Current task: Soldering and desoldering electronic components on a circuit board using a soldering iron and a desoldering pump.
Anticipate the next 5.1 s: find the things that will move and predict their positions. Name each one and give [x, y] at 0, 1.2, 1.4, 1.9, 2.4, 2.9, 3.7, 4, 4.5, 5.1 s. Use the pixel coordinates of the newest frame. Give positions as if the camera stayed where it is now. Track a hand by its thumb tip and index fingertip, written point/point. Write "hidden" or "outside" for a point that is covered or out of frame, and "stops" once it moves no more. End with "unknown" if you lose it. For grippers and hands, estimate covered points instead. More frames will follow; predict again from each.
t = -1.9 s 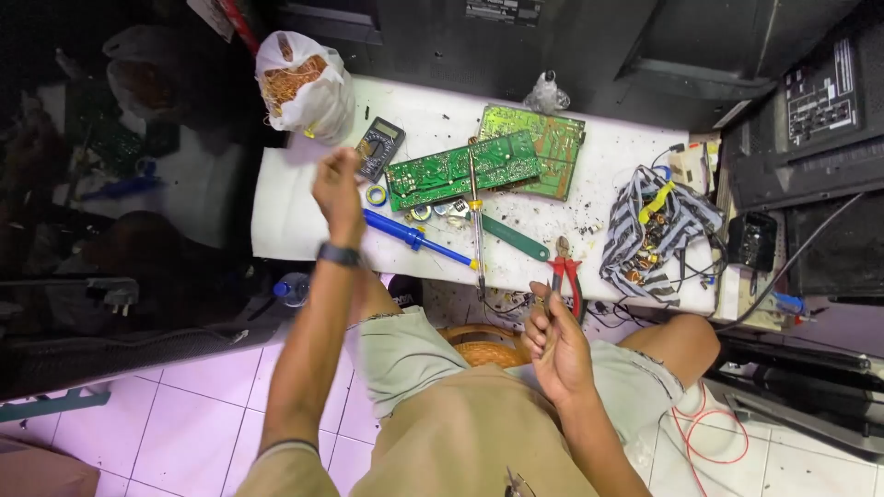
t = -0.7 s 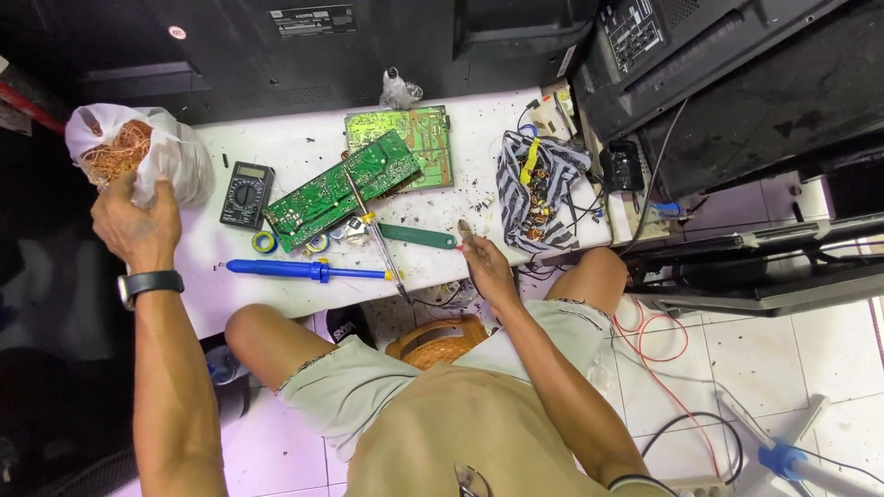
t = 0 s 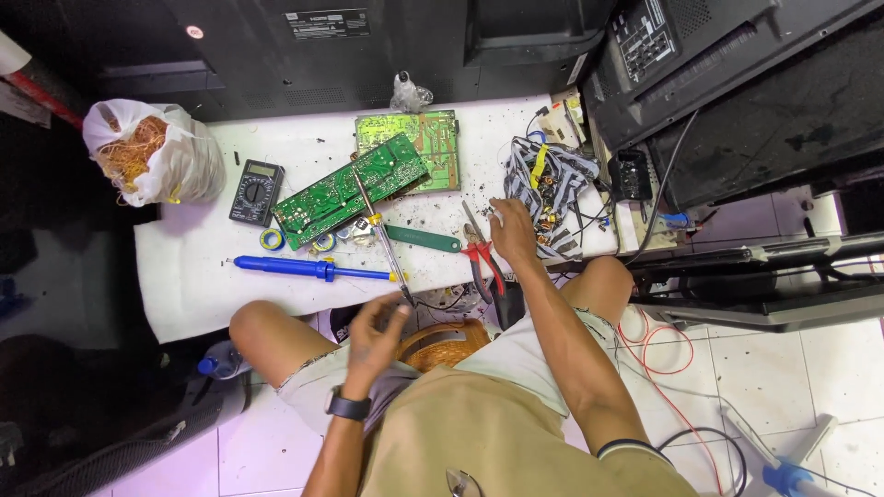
small electronic component: [492, 211] [467, 277] [464, 280] [462, 285] [460, 287] [434, 344] [436, 345] [436, 345] [442, 366] hidden
left hand: [406, 308]/[402, 291] [463, 286]/[460, 268] [463, 287]/[459, 274] [455, 290]/[454, 279] [453, 291]/[454, 283] [448, 354]/[441, 334] [450, 343]/[441, 336] [450, 345]/[442, 337] [455, 375]/[450, 364] [334, 239]/[319, 214]
right hand: [493, 218]/[492, 202] [478, 272]/[472, 285] [475, 277]/[474, 291] [473, 283]/[466, 299] [465, 282]/[460, 299] [470, 323]/[472, 326] [462, 327]/[462, 318] [461, 332]/[466, 326] [455, 348]/[454, 336] [406, 303]/[417, 284]

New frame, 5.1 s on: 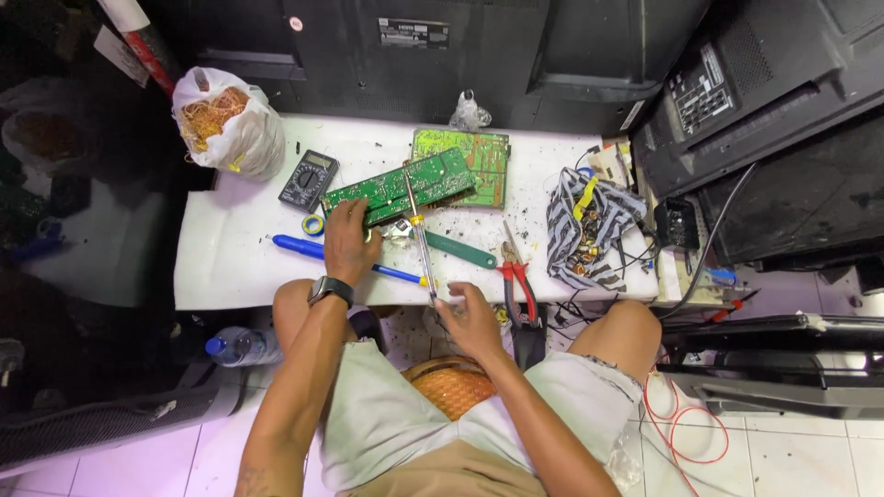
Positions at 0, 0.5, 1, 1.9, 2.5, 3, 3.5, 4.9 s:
long green and brown circuit board: [401, 188] [400, 183] [430, 177] [441, 196] stops
soldering iron with yellow collar: [418, 229] [457, 231] [508, 250] [517, 254] [519, 255] [509, 260] stops
left hand: [374, 230]/[366, 201] [369, 211]/[367, 196] [374, 193]/[379, 195] [419, 267]/[427, 266] [389, 234]/[354, 207] [395, 239]/[358, 209] [392, 244]/[355, 209] [393, 243]/[364, 213]
right hand: [436, 303]/[448, 289] [453, 280]/[459, 268] [512, 304]/[515, 286] [520, 301]/[522, 287] [533, 302]/[535, 287] [523, 305]/[529, 290] stops

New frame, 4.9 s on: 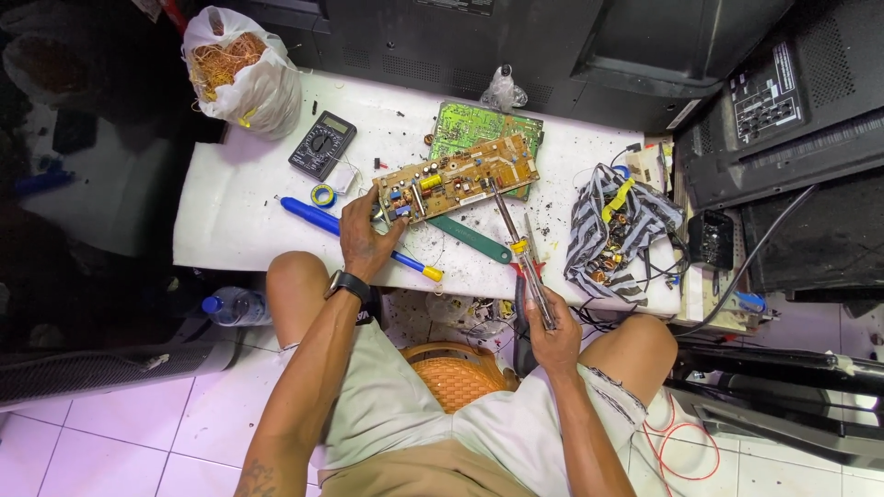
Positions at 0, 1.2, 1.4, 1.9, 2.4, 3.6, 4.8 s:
long green and brown circuit board: [456, 179] [472, 181] [484, 191] [499, 229] stops
soldering iron with yellow collar: [524, 255] [531, 257] [535, 257] [556, 264] [548, 261] [499, 293] [486, 309]
thin solder wire: hidden hidden hidden hidden hidden [365, 193] [387, 250]
left hand: [403, 223]/[376, 188] [421, 230]/[377, 182] [423, 231]/[395, 188] [438, 266]/[437, 228] [439, 267]/[420, 218] [391, 233]/[402, 211] [398, 264]/[405, 259]
right hand: [532, 303]/[539, 289] [538, 305]/[548, 291] [539, 304]/[549, 290] [554, 310]/[560, 296] [547, 344]/[543, 308] [510, 345]/[516, 312] [507, 352]/[504, 326]

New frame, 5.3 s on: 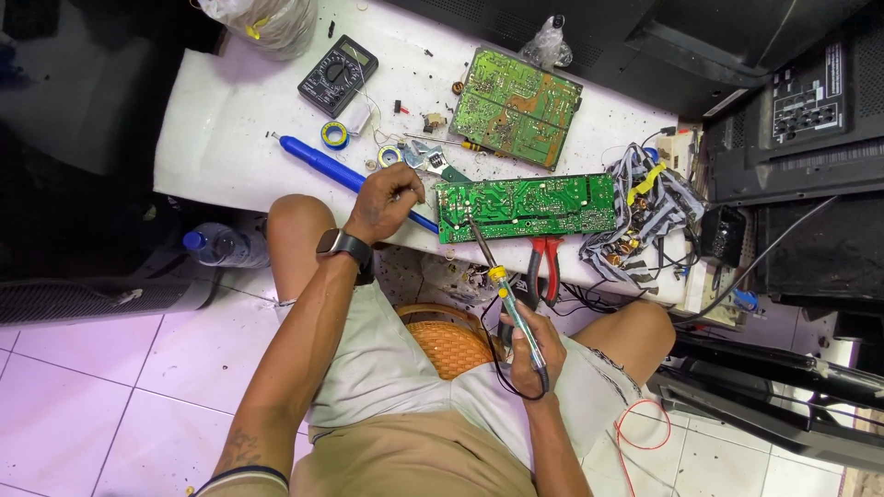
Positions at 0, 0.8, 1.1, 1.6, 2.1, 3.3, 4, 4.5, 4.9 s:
thin solder wire: [409, 191] [380, 155] [399, 141] [368, 136] [386, 222] [446, 203] stops
left hand: [415, 191]/[422, 200] [383, 155]/[380, 167] [407, 141]/[402, 148] [373, 146]/[373, 119] [374, 219]/[397, 210] [442, 207]/[437, 213] [445, 212]/[452, 209] stops

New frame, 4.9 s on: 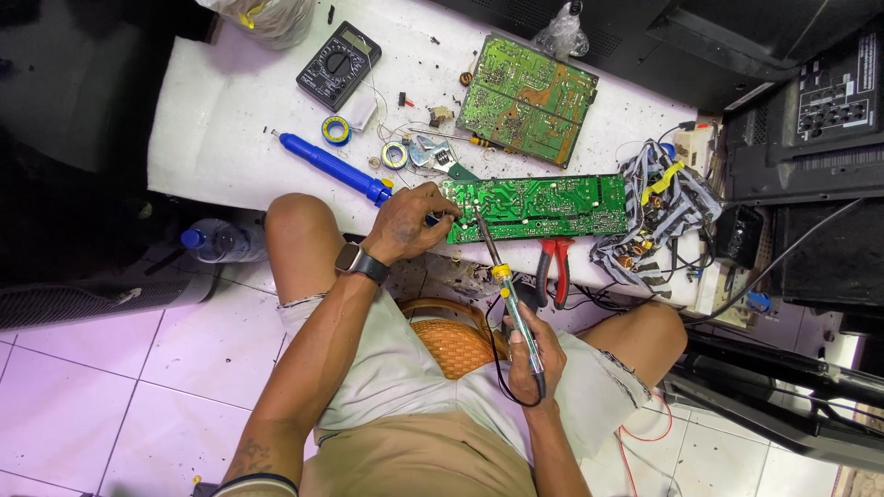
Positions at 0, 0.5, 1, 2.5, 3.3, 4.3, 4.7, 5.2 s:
right hand: [517, 333]/[519, 306] [516, 334]/[518, 307] [526, 330]/[526, 305] [507, 337]/[512, 312] stops

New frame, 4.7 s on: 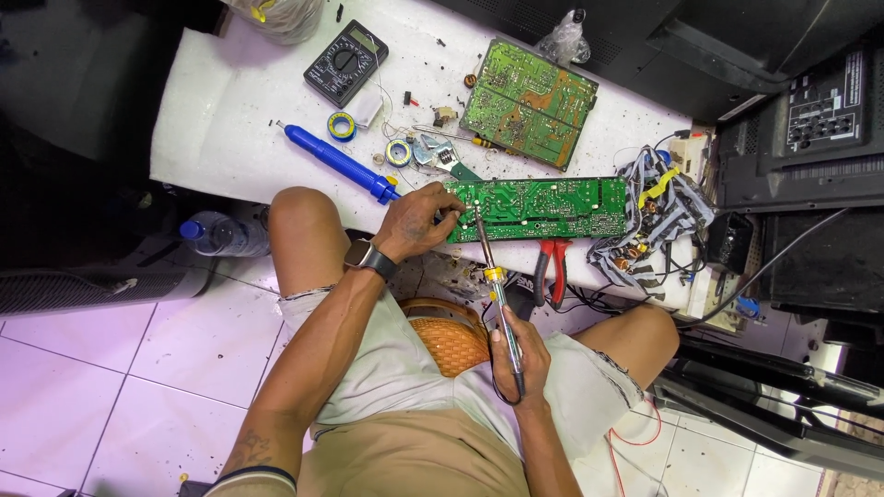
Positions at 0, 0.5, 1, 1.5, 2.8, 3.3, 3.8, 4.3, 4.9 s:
soldering iron with yellow collar: [496, 284] [498, 283] [498, 283] [498, 282] [505, 285] [507, 285] [505, 286] [507, 286] [514, 288]
blue desoldering pump: [374, 184] [374, 184] [374, 184] [374, 184] [352, 145] [289, 44] [367, 89] [405, 195] [397, 196]
thin solder wire: [463, 208] [459, 207] [461, 208] [461, 207] hidden hidden hidden [321, 137] [321, 137]
left hand: [453, 215]/[459, 213] [450, 212]/[455, 211] [449, 215]/[457, 213] [449, 216]/[456, 213] [366, 162]/[379, 147] [261, 29]/outside [411, 132]/[393, 84] [457, 215]/[450, 174] [451, 210]/[437, 190]
right hand: [497, 331]/[503, 308] [502, 332]/[513, 306] [503, 330]/[513, 306] [504, 330]/[513, 306] [511, 331]/[518, 306] [510, 333]/[518, 307] [510, 333]/[518, 308] [511, 333]/[517, 308] [522, 340]/[528, 313]

